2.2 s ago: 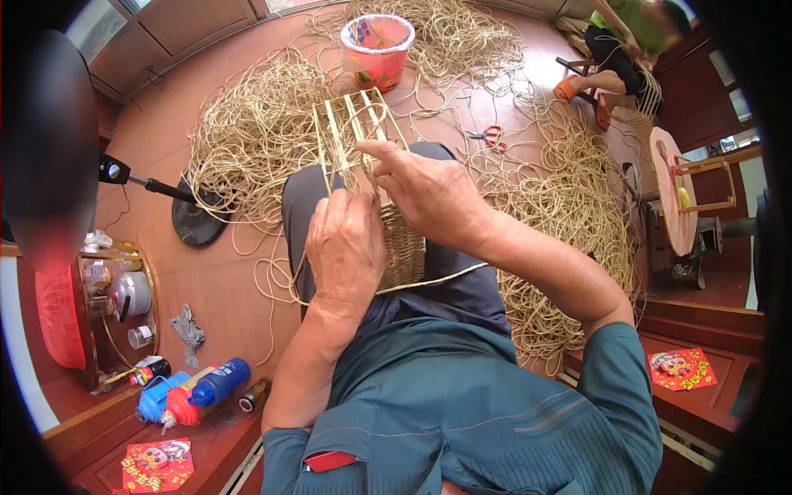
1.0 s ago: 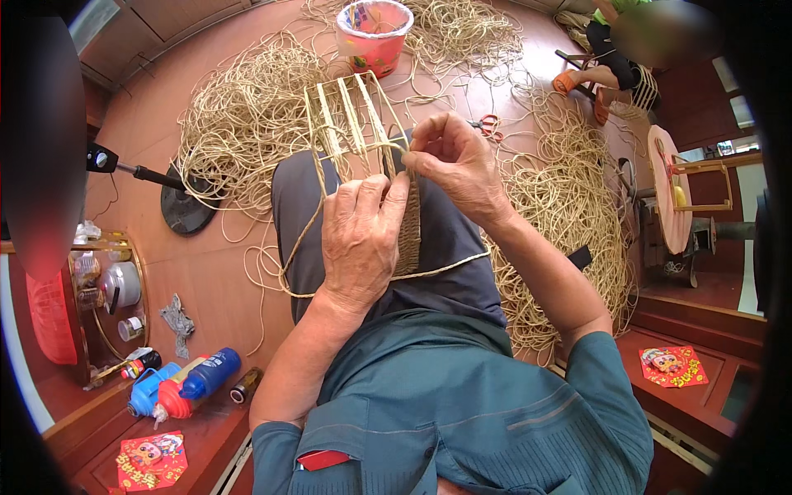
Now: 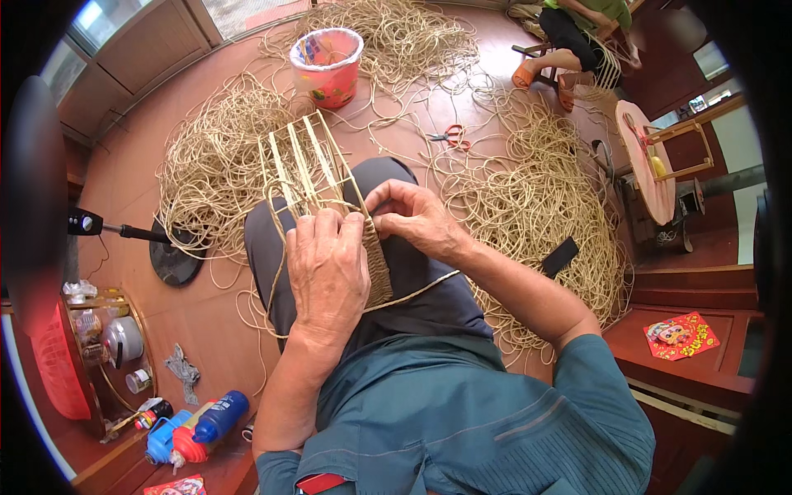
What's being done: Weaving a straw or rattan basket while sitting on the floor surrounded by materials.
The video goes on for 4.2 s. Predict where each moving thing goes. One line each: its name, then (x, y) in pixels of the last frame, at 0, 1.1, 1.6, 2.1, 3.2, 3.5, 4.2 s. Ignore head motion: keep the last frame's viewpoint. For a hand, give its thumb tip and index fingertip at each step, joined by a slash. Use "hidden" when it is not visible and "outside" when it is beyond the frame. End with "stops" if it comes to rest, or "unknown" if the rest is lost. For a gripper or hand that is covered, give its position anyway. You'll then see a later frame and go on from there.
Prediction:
straw weaving cord: (354, 208) (351, 207) (355, 206) (352, 204) (384, 212) (407, 199) (512, 204)
left hand: (354, 237)/(358, 218) (358, 235)/(358, 221) (360, 232)/(359, 220) (361, 232)/(359, 222) (363, 228)/(361, 213) (385, 214)/(383, 206) (369, 213)/(366, 209)
right hand: (373, 221)/(366, 208) (375, 224)/(350, 210) (378, 226)/(354, 209) (376, 236)/(357, 213) (395, 214)/(396, 220) (422, 197)/(437, 195) (648, 231)/(649, 237)

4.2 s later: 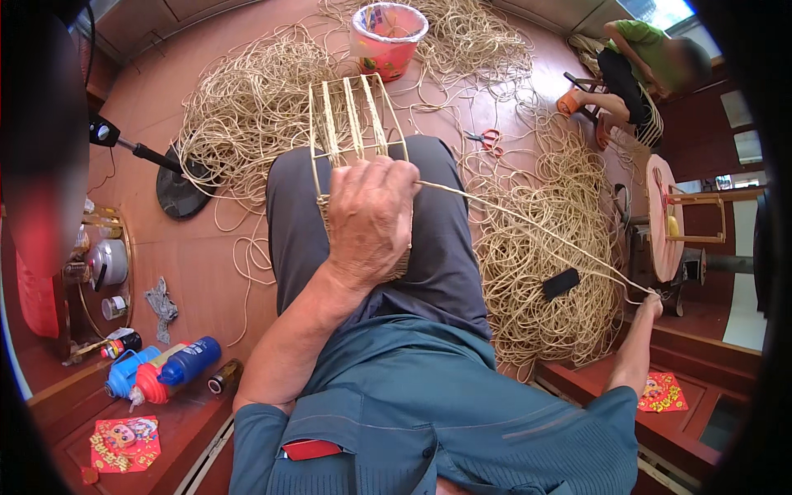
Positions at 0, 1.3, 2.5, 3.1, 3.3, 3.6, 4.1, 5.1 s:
straw weaving cord: (526, 220) (429, 149) (423, 169) (430, 170) (432, 169) (429, 166) (434, 187) (546, 223)
left hand: (414, 185)/(414, 180) (398, 189)/(395, 183) (400, 188)/(393, 188) (400, 188)/(393, 186) (398, 187)/(392, 187) (398, 188)/(395, 185) (414, 186)/(414, 174) (432, 182)/(426, 182)
right hand: (648, 283)/(647, 289) (413, 201)/(393, 192) (405, 207)/(402, 188) (411, 215)/(391, 190) (407, 212)/(393, 191) (411, 199)/(405, 190) (449, 192)/(442, 202) (614, 277)/(617, 274)

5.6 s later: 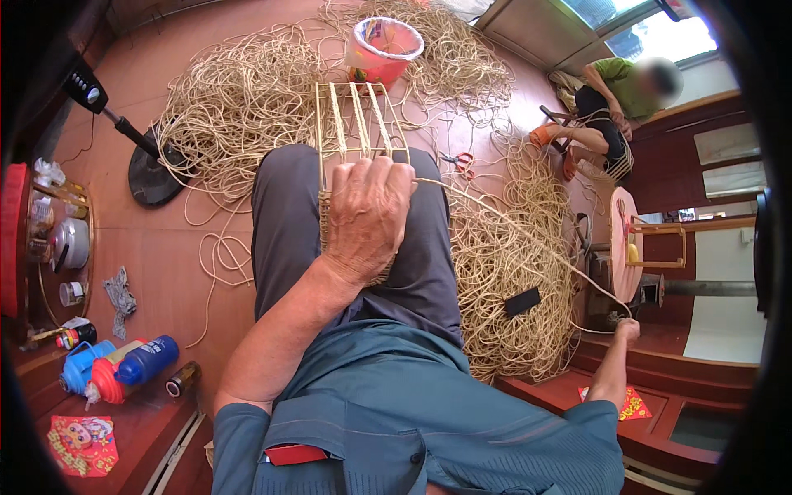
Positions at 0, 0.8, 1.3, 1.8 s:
straw weaving cord: (526, 231) (425, 164) (429, 154) (423, 161)
left hand: (411, 185)/(407, 183) (386, 174)/(377, 172) (393, 159)/(386, 155) (389, 168)/(395, 123)
right hand: (619, 314)/(623, 314) (403, 216)/(401, 184) (398, 211)/(400, 176) (391, 210)/(396, 200)

